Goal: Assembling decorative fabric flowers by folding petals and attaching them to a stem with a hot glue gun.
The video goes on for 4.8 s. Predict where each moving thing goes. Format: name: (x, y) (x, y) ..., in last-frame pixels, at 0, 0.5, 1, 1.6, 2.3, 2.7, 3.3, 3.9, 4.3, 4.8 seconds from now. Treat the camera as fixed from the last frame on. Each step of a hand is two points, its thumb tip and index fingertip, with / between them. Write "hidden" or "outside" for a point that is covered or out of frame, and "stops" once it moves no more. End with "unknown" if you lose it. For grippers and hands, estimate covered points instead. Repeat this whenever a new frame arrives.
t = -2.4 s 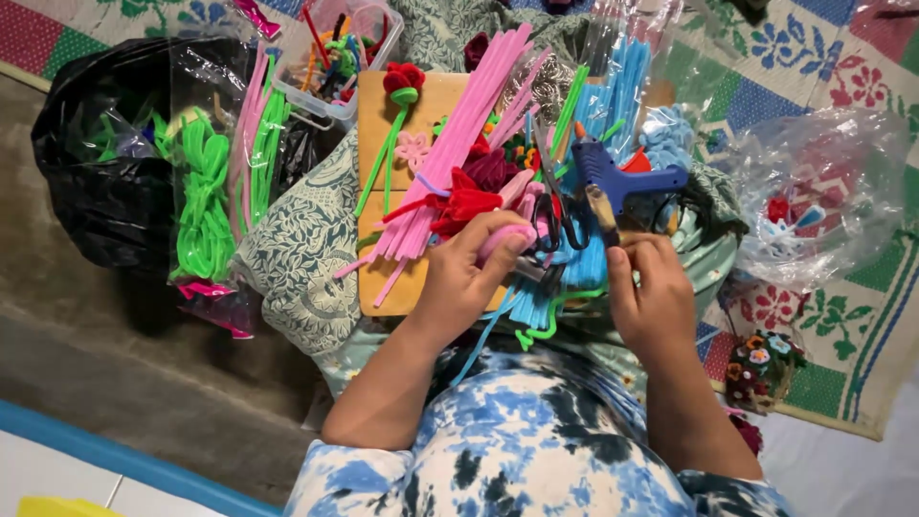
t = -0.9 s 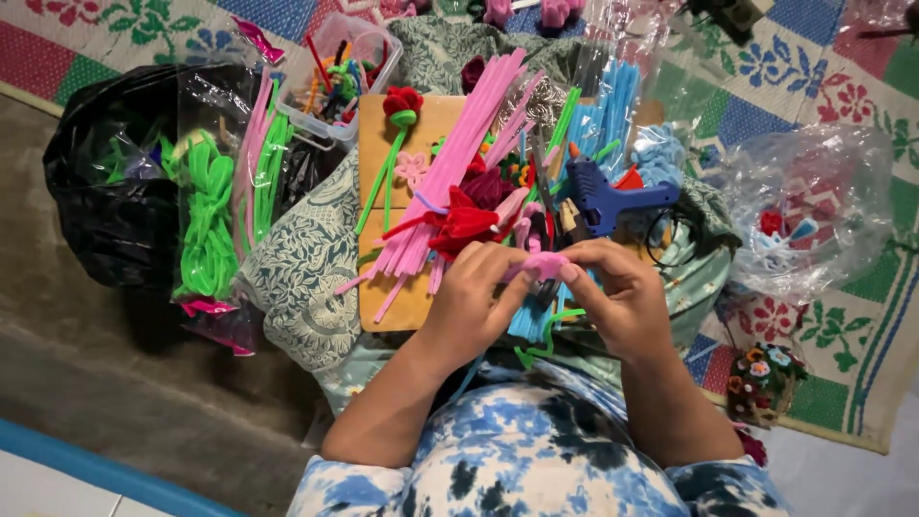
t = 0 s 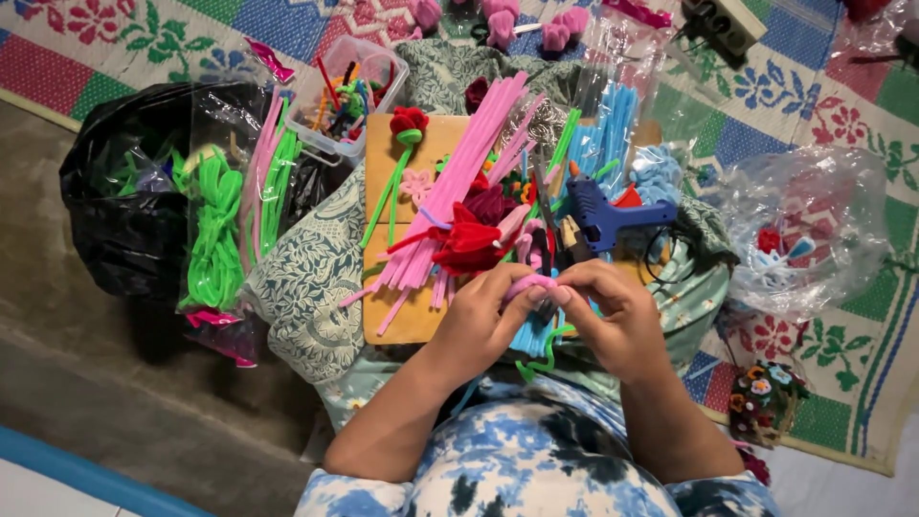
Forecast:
pink pipe-cleaner petal: (533, 286) (536, 286) (538, 293) (535, 288) (524, 277) (518, 271) (520, 272) (515, 268) (521, 265) (522, 266)
red-handled pliers: (576, 248) (576, 248) (576, 248) (576, 248) (576, 248) (583, 247) (619, 258) (612, 274) (581, 293) (584, 303)
left hand: (541, 288)/(540, 281) (545, 291)/(538, 289) (550, 301)/(543, 296) (548, 299)/(542, 294) (535, 287)/(533, 282) (528, 281)/(528, 276) (529, 279)/(531, 279) stops
right hand: (555, 292)/(551, 284) (557, 300)/(556, 298) (559, 304)/(557, 302) (558, 297)/(558, 295) (600, 276)/(605, 266) (581, 290)/(604, 285) (639, 293)/(633, 291) (647, 306)/(638, 306) (600, 330)/(603, 333) (601, 335)/(605, 338)

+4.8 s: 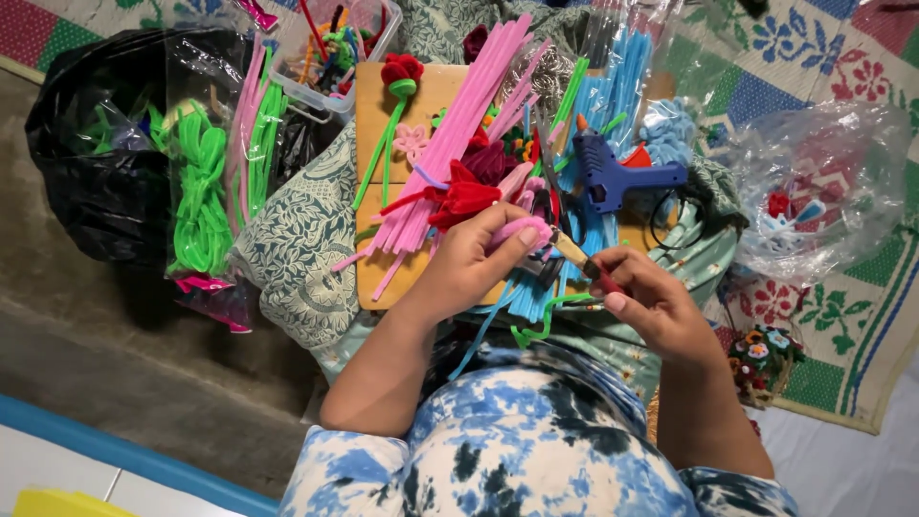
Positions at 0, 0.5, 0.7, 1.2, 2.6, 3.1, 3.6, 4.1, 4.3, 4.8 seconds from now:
pink pipe-cleaner petal: (524, 230) (526, 230) (525, 231) (525, 231) (509, 245) (545, 276) (542, 279) stops
red-handled pliers: (590, 267) (592, 269) (591, 268) (591, 270) (583, 281) (583, 231) (571, 249) stops
left hand: (529, 237)/(540, 239) (531, 239)/(542, 241) (531, 240)/(538, 237) (532, 241)/(537, 238) (529, 259)/(531, 252) (553, 288)/(551, 275) (553, 293)/(537, 287) (553, 295)/(526, 294) (556, 296)/(531, 291) (559, 295)/(537, 288)
right hand: (604, 302)/(607, 304) (606, 304)/(615, 306) (605, 304)/(612, 305) (604, 305)/(610, 305) (599, 317)/(608, 314) (568, 286)/(566, 269) (564, 295)/(567, 288) stops

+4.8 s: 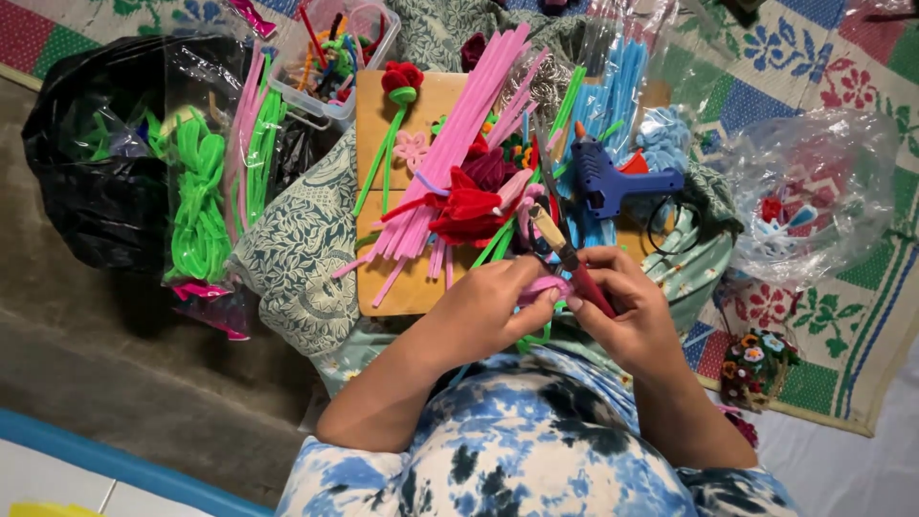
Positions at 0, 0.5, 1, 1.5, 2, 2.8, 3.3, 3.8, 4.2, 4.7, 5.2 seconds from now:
pink pipe-cleaner petal: (544, 287) (546, 287) (547, 289) (548, 289) (549, 283) (546, 272) (523, 251) (513, 245) stops
red-handled pliers: (567, 257) (568, 259) (568, 259) (571, 253) (569, 250) (570, 239) (589, 226) (582, 278) (581, 279) (575, 278) (573, 279)
left hand: (558, 298)/(537, 291) (558, 298)/(538, 291) (557, 298)/(545, 289) (558, 299)/(550, 289) (557, 294)/(543, 287) (554, 283)/(544, 276) (531, 258)/(535, 253) (525, 257)/(528, 250) stops
right hand: (566, 305)/(567, 292) (569, 305)/(568, 293) (567, 306)/(568, 294) (568, 302)/(570, 288) (570, 299)/(572, 284) (570, 286)/(572, 275) (589, 274)/(575, 272) (591, 320)/(584, 309) (588, 320)/(580, 310) (578, 308)/(581, 310) (586, 308)/(583, 314)

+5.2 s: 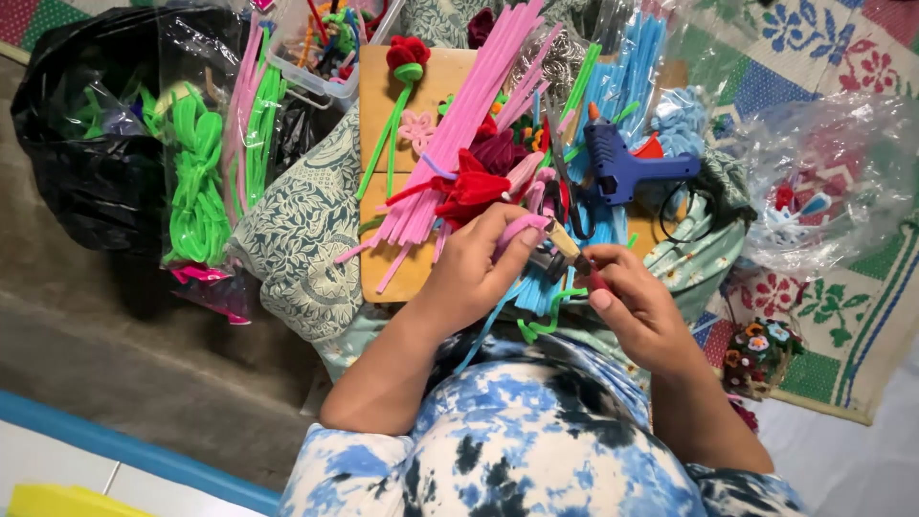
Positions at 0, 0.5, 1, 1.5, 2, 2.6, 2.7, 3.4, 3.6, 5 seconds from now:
pink pipe-cleaner petal: (523, 227) (521, 226) (520, 220) (544, 230) (560, 237) (555, 241) (556, 248) (557, 265) (556, 263) (559, 251)
red-handled pliers: (582, 264) (575, 256) (602, 200) (590, 196) stops
left hand: (533, 236)/(538, 229) (536, 234)/(538, 226) (521, 223)/(520, 186) (530, 227)/(523, 212) (531, 238)/(523, 241) (537, 243)/(539, 231) (546, 252)/(544, 238) (543, 264)/(560, 236) (546, 267)/(558, 241) (547, 250)/(555, 231)
right hand: (594, 294)/(590, 300) (579, 288)/(579, 294) (598, 238)/(618, 247) (568, 249)/(561, 257) (585, 246)/(581, 255) (578, 247)/(565, 268) (567, 260)/(555, 265) (565, 257)/(561, 290) (560, 256)/(558, 293) (565, 253)/(554, 267)

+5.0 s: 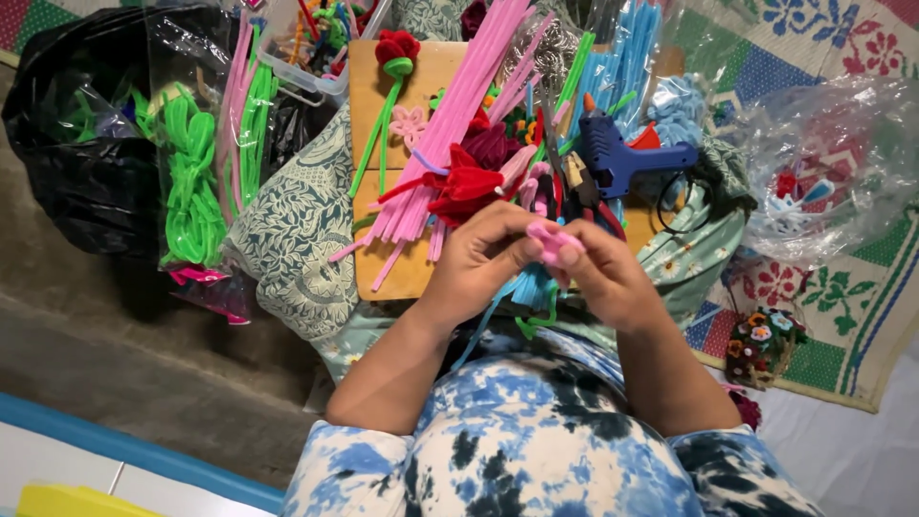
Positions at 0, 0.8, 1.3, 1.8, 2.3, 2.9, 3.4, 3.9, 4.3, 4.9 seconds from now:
left hand: (542, 245)/(550, 225) (554, 259)/(544, 268) (562, 253)/(546, 266) (556, 245)/(522, 274) (562, 246)/(525, 275) (566, 244)/(528, 275) (551, 240)/(542, 236) (549, 241)/(550, 221) (558, 246)/(559, 220) (558, 248)/(560, 233)
right hand: (561, 248)/(550, 262) (592, 232)/(579, 263) (565, 231)/(583, 252) (562, 235)/(585, 253) (562, 232)/(579, 242) (557, 223)/(576, 247) (558, 236)/(559, 217) (569, 240)/(571, 231) (561, 239)/(564, 232) (579, 241)/(574, 235)

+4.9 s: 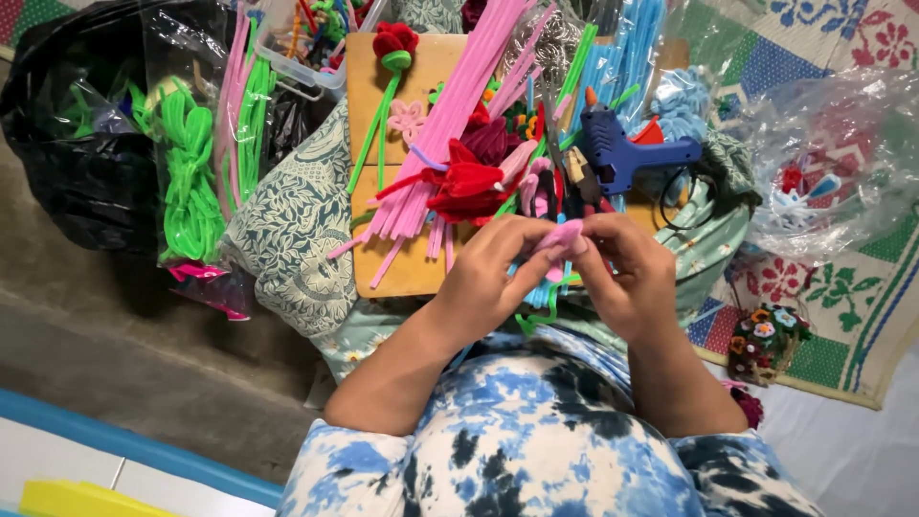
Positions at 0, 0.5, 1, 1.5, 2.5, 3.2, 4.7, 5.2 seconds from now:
right hand: (580, 240)/(575, 234) (567, 243)/(566, 234) (573, 246)/(579, 233) (571, 253)/(576, 232) (570, 246)/(589, 257) (586, 241)/(582, 239) (586, 237)/(576, 240) (560, 270)/(570, 248)

